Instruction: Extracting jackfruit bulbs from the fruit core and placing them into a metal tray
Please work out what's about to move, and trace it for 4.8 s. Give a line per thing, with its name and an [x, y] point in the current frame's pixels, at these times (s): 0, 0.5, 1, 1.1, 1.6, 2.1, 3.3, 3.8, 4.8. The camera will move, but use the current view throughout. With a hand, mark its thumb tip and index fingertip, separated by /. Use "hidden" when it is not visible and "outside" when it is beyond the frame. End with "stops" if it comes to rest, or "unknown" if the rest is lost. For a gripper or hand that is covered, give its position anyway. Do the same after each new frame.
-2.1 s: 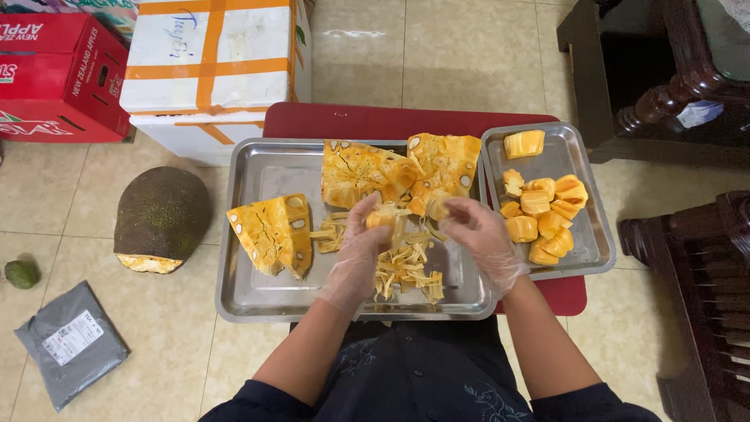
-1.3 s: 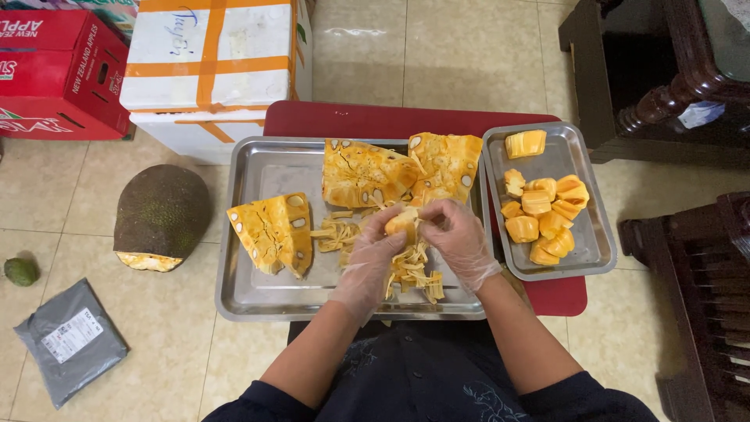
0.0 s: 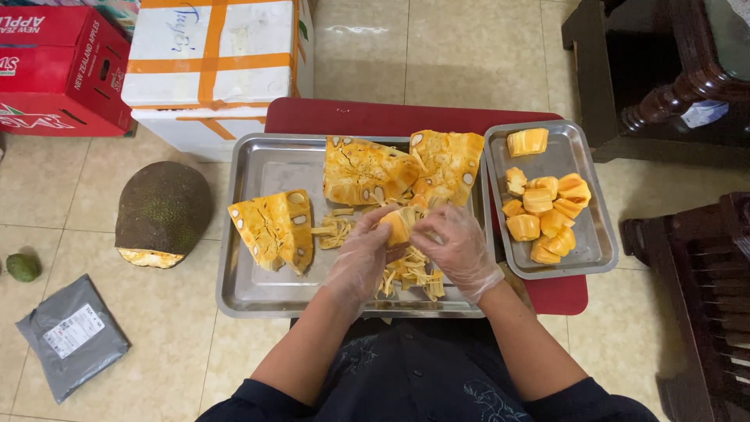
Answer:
yellow jackfruit bulb: [396, 227] [401, 228] [403, 234] [403, 235] [407, 233] [412, 237] [415, 239] [410, 249] [399, 234]
left hand: [388, 223]/[390, 206] [399, 228]/[398, 208] [395, 230]/[393, 209] [395, 230]/[392, 209] [407, 231]/[392, 200] [413, 232]/[399, 198] [415, 232]/[402, 195] [411, 233]/[418, 208] [386, 221]/[398, 210]
right hand: [405, 233]/[417, 233] [413, 236]/[420, 234] [438, 217]/[442, 216] [449, 211]/[453, 206] [422, 231]/[426, 216] [426, 231]/[429, 226] [425, 240]/[432, 223] [438, 251]/[434, 237] [411, 230]/[417, 230]

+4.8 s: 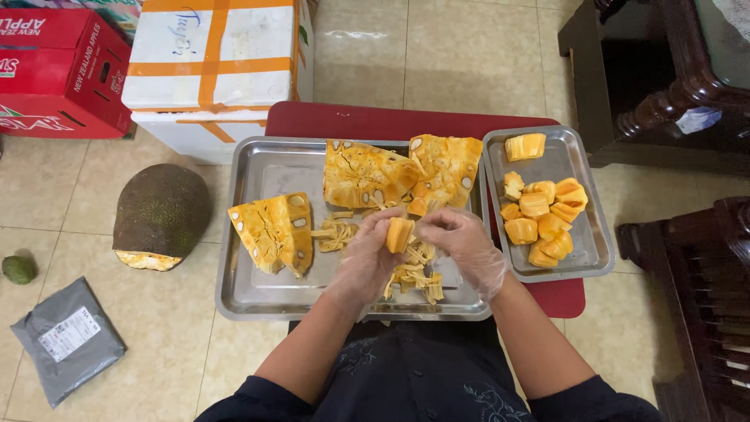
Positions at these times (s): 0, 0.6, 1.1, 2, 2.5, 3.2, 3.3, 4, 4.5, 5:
yellow jackfruit bulb: [398, 234] [403, 238] [364, 235] [361, 230] [400, 231] [565, 202] stops
left hand: [385, 221]/[398, 211] [390, 223]/[404, 215] [359, 225]/[369, 212] [346, 228]/[350, 214] [388, 226]/[385, 211] [319, 230]/[309, 217] [317, 232]/[307, 220] [277, 226]/[255, 213] [269, 216]/[234, 217] [297, 204]/[263, 212]
right hand: [411, 231]/[417, 230] [414, 235]/[419, 231] [418, 233]/[430, 233] [408, 255]/[405, 219] [396, 246]/[409, 254] [556, 201]/[566, 217] [557, 201]/[568, 221] [482, 192]/[486, 191] [441, 231]/[444, 224] [437, 260]/[438, 252]

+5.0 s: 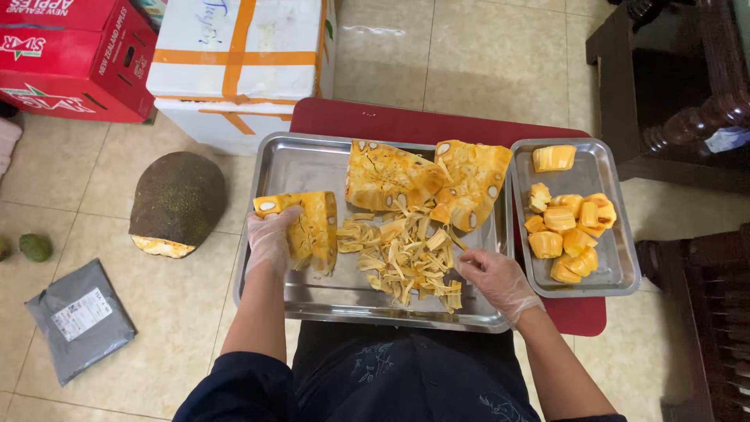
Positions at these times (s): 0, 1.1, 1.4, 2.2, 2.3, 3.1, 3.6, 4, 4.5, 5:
triangular jackfruit wedge: [301, 227] [409, 232] [417, 238] [464, 235] [458, 238] [438, 270] stops
yellow jackfruit bulb with seed: hidden hidden hidden [356, 219] [356, 220] [389, 216] [381, 223] [377, 207] [403, 217] [414, 222]
small fibrous jackfruit piece: hidden hidden hidden hidden hidden hidden [427, 253] [423, 227] hidden hidden
left hand: [320, 202]/[285, 207] [398, 213]/[373, 203] [388, 198]/[399, 192] [347, 199]/[354, 193] [344, 200]/[345, 193] [370, 199]/[381, 189] [370, 190]/[385, 196] [360, 193]/[350, 188] [410, 208]/[381, 192] [420, 219]/[400, 189]
right hand: [456, 267]/[457, 259] [428, 224]/[446, 179] [459, 224]/[458, 204] [441, 258]/[481, 197] [435, 248]/[480, 197] [401, 257]/[425, 197] [440, 279]/[414, 232] [406, 251]/[421, 200] [406, 239]/[412, 198] [426, 244]/[427, 205]

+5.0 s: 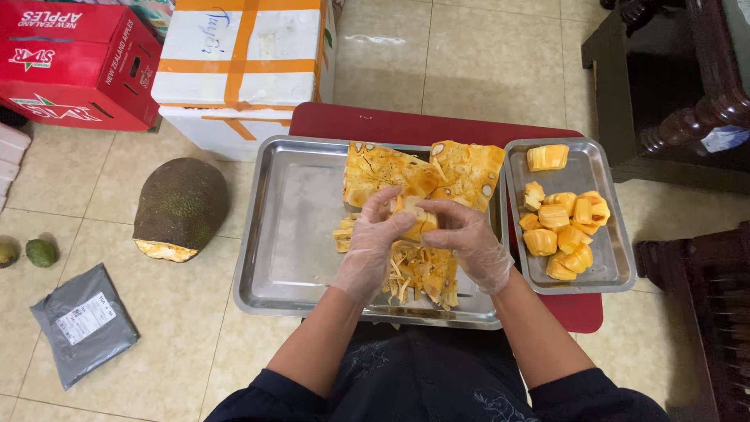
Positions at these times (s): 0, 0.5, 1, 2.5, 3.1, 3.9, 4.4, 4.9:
yellow jackfruit bulb with seed: [410, 219] [386, 217] [354, 203] [401, 221] [401, 228] [399, 225] [392, 229] [395, 236]
left hand: [415, 215]/[396, 188] [366, 192]/[394, 192] [326, 192]/[351, 184] [396, 195]/[394, 198] [399, 193]/[413, 200] [391, 195]/[400, 208] [395, 200]/[396, 209] [391, 210]/[408, 230]
right hand: [423, 242]/[423, 204] [440, 236]/[427, 193] [407, 242]/[414, 204] [422, 208]/[406, 199] [416, 222]/[412, 210] [417, 211]/[420, 202] [399, 237]/[394, 211] [405, 239]/[403, 224]

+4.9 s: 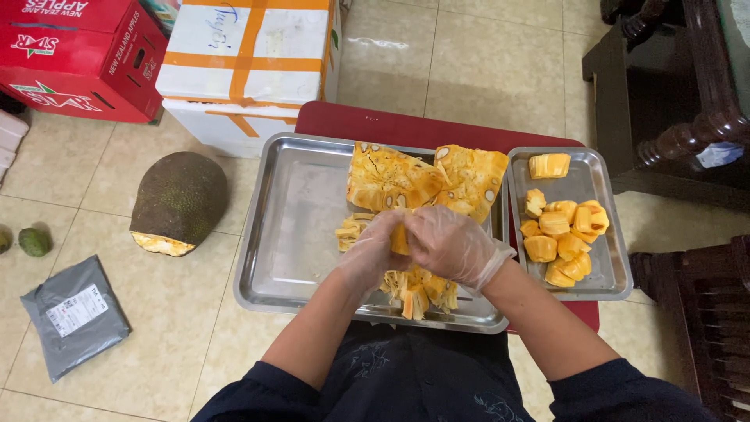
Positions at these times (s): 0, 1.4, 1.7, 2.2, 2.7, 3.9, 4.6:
yellow jackfruit bulb with seed: [401, 237] [403, 238] [401, 232] [403, 229] [405, 228] [383, 211] [385, 213]
left hand: [398, 211]/[414, 231] [401, 215]/[399, 221] [395, 211]/[393, 210] [399, 221]/[388, 212] [399, 221]/[389, 210] [362, 208]/[361, 195] [364, 211]/[361, 193]
right hand: [409, 241]/[407, 226] [432, 215]/[447, 217] [407, 228]/[414, 231] [415, 226]/[422, 228] [413, 221]/[415, 226] [436, 219]/[438, 217] [402, 235]/[408, 231]

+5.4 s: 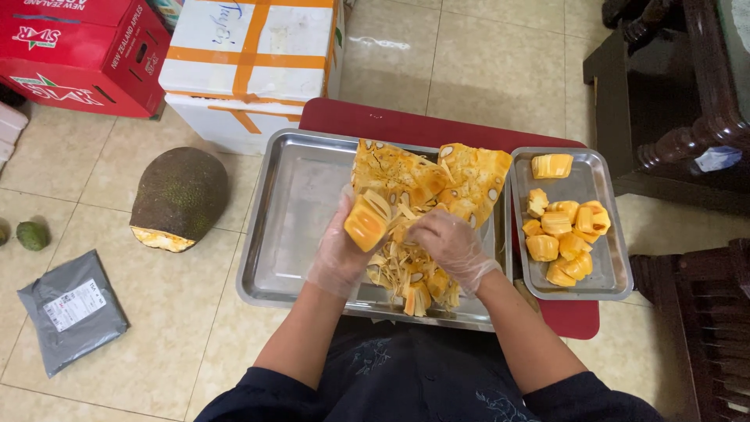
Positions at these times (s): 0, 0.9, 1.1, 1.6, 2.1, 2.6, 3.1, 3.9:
yellow jackfruit bulb with seed: [368, 220] [401, 231] [395, 229] [395, 231] [401, 233] [406, 234] [392, 221] [418, 218]
left hand: [346, 192]/[375, 195] [395, 218]/[378, 203] [385, 224]/[368, 203] [400, 229]/[364, 179] [407, 242]/[373, 179] [418, 244]/[387, 184] [388, 216]/[358, 175] [423, 245]/[386, 171]
right hand: [410, 232]/[410, 232] [425, 226]/[425, 199] [436, 223]/[434, 209] [409, 231]/[410, 220] [417, 237]/[415, 236] [426, 229]/[427, 227] [426, 227]/[439, 232] [433, 224]/[423, 208]

